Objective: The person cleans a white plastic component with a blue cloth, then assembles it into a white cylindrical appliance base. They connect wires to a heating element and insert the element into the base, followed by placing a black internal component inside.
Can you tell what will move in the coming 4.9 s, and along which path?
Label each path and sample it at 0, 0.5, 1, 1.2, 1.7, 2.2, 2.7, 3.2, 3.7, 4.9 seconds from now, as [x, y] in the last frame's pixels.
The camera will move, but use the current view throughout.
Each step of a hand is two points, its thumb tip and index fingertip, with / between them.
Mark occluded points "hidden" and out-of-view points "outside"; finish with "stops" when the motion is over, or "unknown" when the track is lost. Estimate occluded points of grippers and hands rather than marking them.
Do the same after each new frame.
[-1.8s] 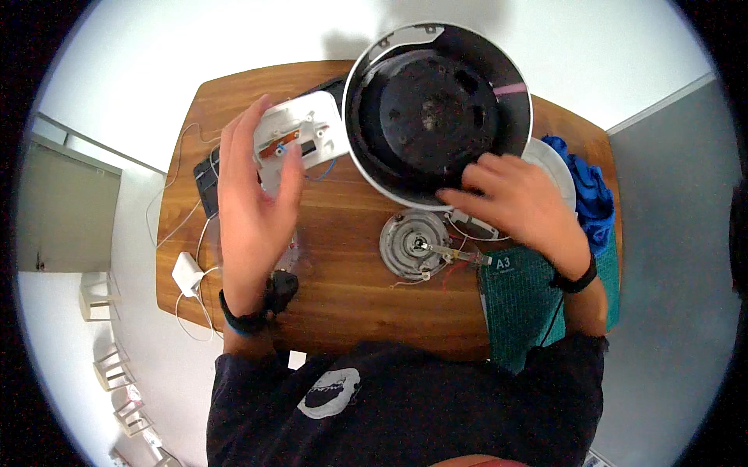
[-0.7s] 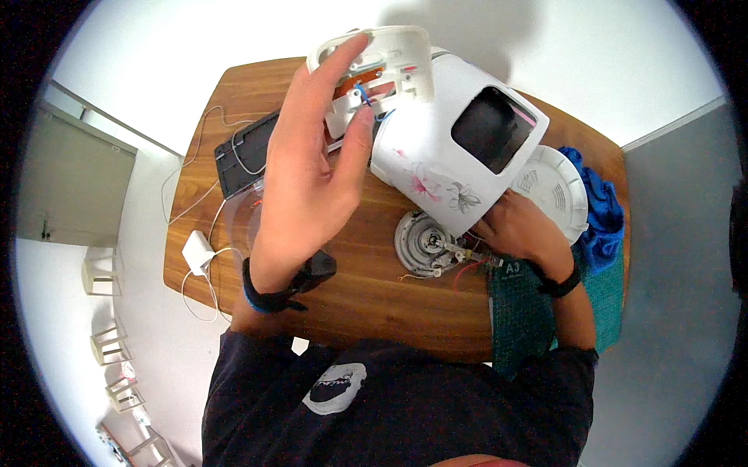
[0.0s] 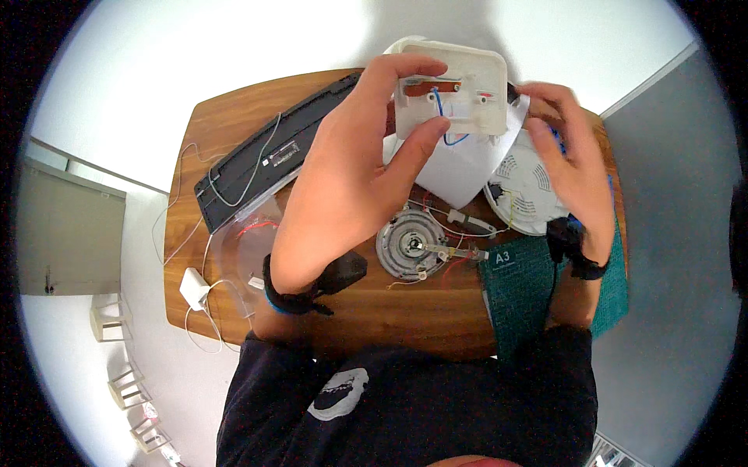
white cylindrical rice cooker body: [458, 142] [441, 138] [429, 128] [430, 134] [424, 131] stops
white control panel with blue label and wire: [451, 90] [468, 86] [529, 103] [528, 103] [480, 135] [485, 127] [479, 124] [475, 123] [474, 128] [467, 136]
left hand: [428, 130]/[428, 72] [443, 131]/[446, 50] [441, 180]/[482, 90] [433, 174]/[460, 77] [424, 156]/[452, 92] [422, 148]/[448, 98] [418, 147]/[444, 99] [415, 149]/[447, 97] [417, 150]/[455, 108] [426, 215]/[465, 104]
right hand: [513, 137]/[517, 109] [488, 158]/[494, 107] [556, 125]/[565, 117] [551, 130]/[559, 114] [514, 171]/[504, 141] [512, 164]/[506, 143] [507, 164]/[503, 142] [511, 172]/[501, 138] [511, 179]/[492, 140] [511, 154]/[503, 125]

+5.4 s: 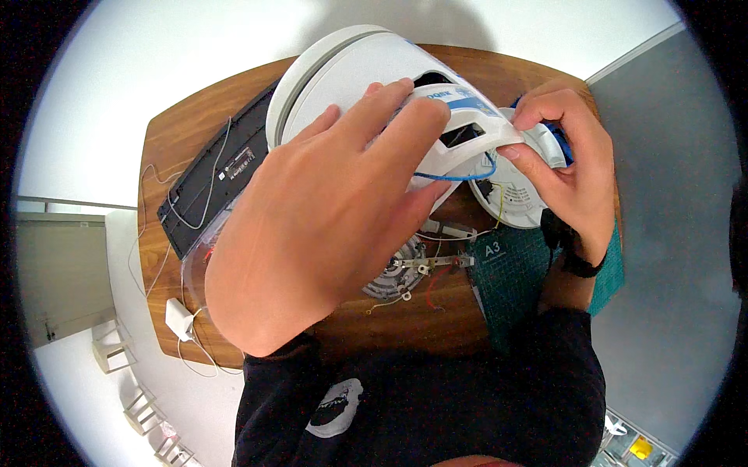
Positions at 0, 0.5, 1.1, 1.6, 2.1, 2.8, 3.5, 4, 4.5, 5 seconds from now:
white cylindrical rice cooker body: [380, 123] [382, 122] [386, 129] [386, 131] [386, 131] [386, 131] [391, 133] [384, 134] stops
white control panel with blue label and wire: [453, 126] [460, 127] [413, 83] [396, 90] [406, 76] [417, 68] [420, 78] [411, 74] [413, 82] [423, 95]
left hand: [411, 185]/[447, 116] [405, 188]/[430, 146] [386, 157]/[395, 111] [393, 139]/[416, 94] [408, 142]/[425, 96] [417, 138]/[430, 91] [420, 137]/[428, 90] [417, 137]/[421, 90] [418, 147]/[417, 98] [421, 157]/[436, 106]
right hand: [492, 151]/[516, 117] [505, 138]/[504, 95] [483, 152]/[492, 151] [507, 155]/[488, 136] [486, 167]/[463, 143] [483, 152]/[462, 128] [520, 113]/[489, 98] [509, 120]/[488, 100] [484, 137]/[470, 106] [485, 149]/[478, 112]

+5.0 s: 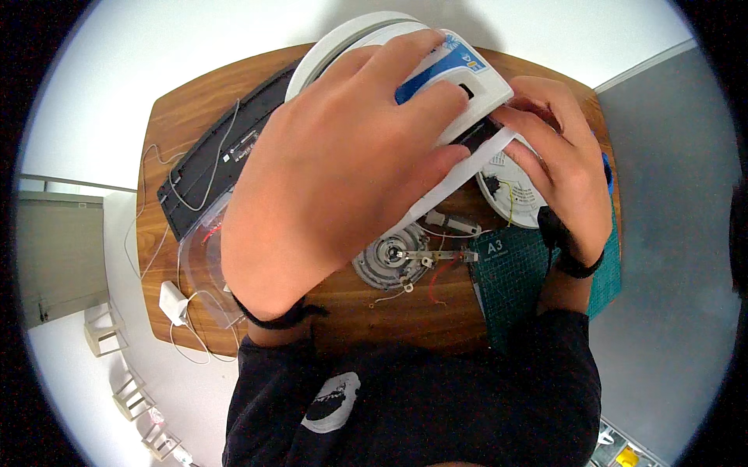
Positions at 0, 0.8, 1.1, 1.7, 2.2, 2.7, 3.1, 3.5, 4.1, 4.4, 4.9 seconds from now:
white cylindrical rice cooker body: [401, 120] [395, 115] [399, 114] [393, 115] [375, 113] stops
white control panel with blue label and wire: [444, 86] [478, 112] [485, 137] [474, 116] [444, 122] [443, 125] [450, 123] [445, 120] [441, 124] [430, 123] [417, 125]
left hand: [438, 147]/[457, 97] [464, 169]/[492, 115] [459, 189]/[506, 110] [395, 200]/[427, 49] [332, 193]/[382, 50] [385, 208]/[388, 46] [376, 199]/[388, 53] [375, 192]/[397, 56] [377, 193]/[397, 53] [360, 195]/[386, 59] [373, 182]/[398, 74]
right hand: [498, 146]/[494, 108] [508, 135]/[520, 86] [510, 145]/[481, 96] [526, 137]/[491, 92] [497, 158]/[458, 109] [493, 163]/[449, 121] [490, 179]/[453, 135] [484, 173]/[448, 127] [491, 167]/[448, 132] [483, 166]/[435, 122] [456, 171]/[454, 84]

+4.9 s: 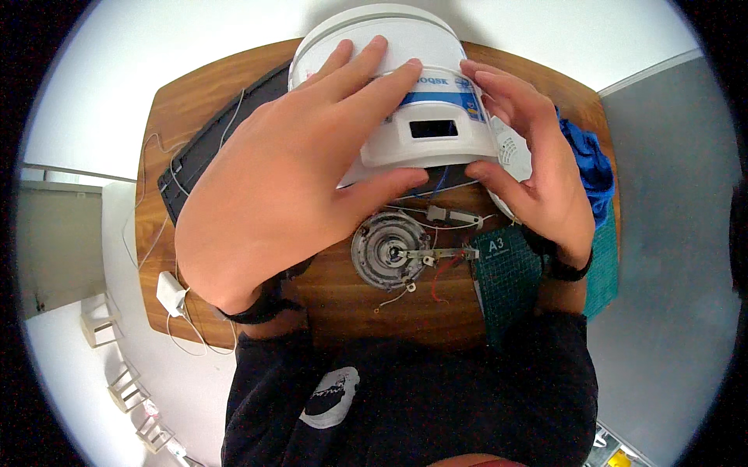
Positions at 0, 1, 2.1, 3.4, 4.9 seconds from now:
white cylindrical rice cooker body: [386, 104] [400, 108] [410, 113] [403, 109] [412, 104]
white control panel with blue label and wire: [428, 117] [384, 110] [381, 105] [397, 114] [455, 119]
left hand: [381, 173]/[412, 65] [369, 165]/[420, 90] [368, 141]/[401, 96] [377, 162]/[424, 95] [417, 167]/[409, 65]
right hand: [465, 166]/[466, 78] [470, 157]/[446, 88] [463, 169]/[447, 122] [473, 169]/[460, 128] [495, 168]/[459, 98]

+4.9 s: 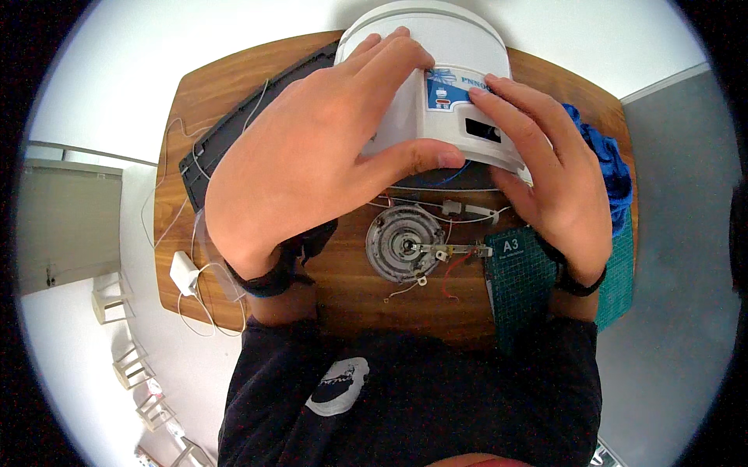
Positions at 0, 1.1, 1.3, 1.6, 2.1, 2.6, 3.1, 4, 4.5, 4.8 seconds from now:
white cylindrical rice cooker body: [428, 98] [437, 99] [435, 100] [435, 103] [436, 103] [434, 105] [412, 100] [409, 96] [403, 96] [402, 92]
white control panel with blue label and wire: [470, 114] [516, 119] [513, 118] [517, 120] [524, 122] [525, 126] [487, 106] [462, 108] [439, 107] [438, 105]
left hand: [431, 159]/[425, 60] [437, 115]/[453, 69] [438, 116]/[447, 70] [443, 120]/[447, 85] [458, 114]/[458, 84] [457, 122]/[457, 84] [447, 158]/[410, 80] [409, 140]/[406, 47] [391, 145]/[435, 57] [372, 128]/[416, 61]
right hand: [509, 166]/[473, 93] [526, 152]/[485, 80] [521, 151]/[488, 83] [529, 150]/[496, 84] [537, 155]/[506, 90] [537, 154]/[503, 87] [505, 143]/[488, 78] [473, 141]/[499, 68] [483, 152]/[456, 83] [488, 144]/[454, 82]

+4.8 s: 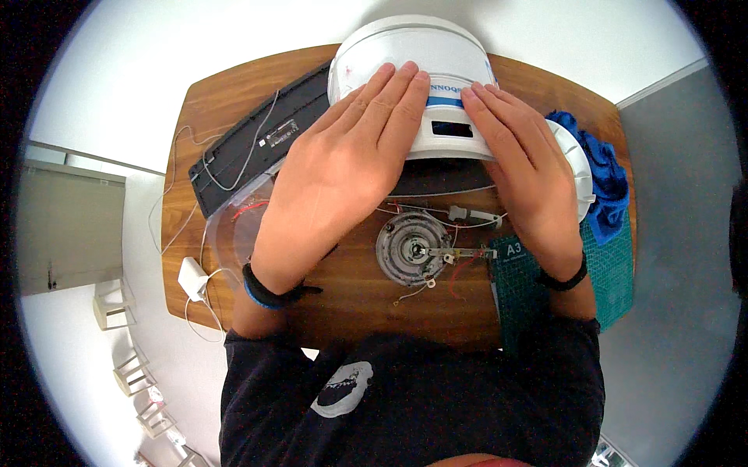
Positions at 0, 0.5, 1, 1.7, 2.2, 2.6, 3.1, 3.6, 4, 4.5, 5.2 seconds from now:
left hand: [385, 138]/[425, 77] [377, 146]/[431, 81] [400, 145]/[440, 107] [376, 159]/[439, 105] [401, 169]/[401, 63] [392, 160]/[394, 71] [395, 158]/[398, 77] [397, 148]/[399, 75] [399, 148]/[418, 85] [385, 164]/[429, 106] [388, 167]/[422, 108]
right hand: [491, 152]/[460, 96] [488, 155]/[460, 103] [492, 171]/[479, 126] [467, 179]/[470, 102] [453, 192]/[472, 81] [464, 173]/[471, 87] [462, 177]/[483, 80] [463, 182]/[467, 92] [470, 181]/[455, 130] [475, 169]/[471, 126] [475, 163]/[470, 126]

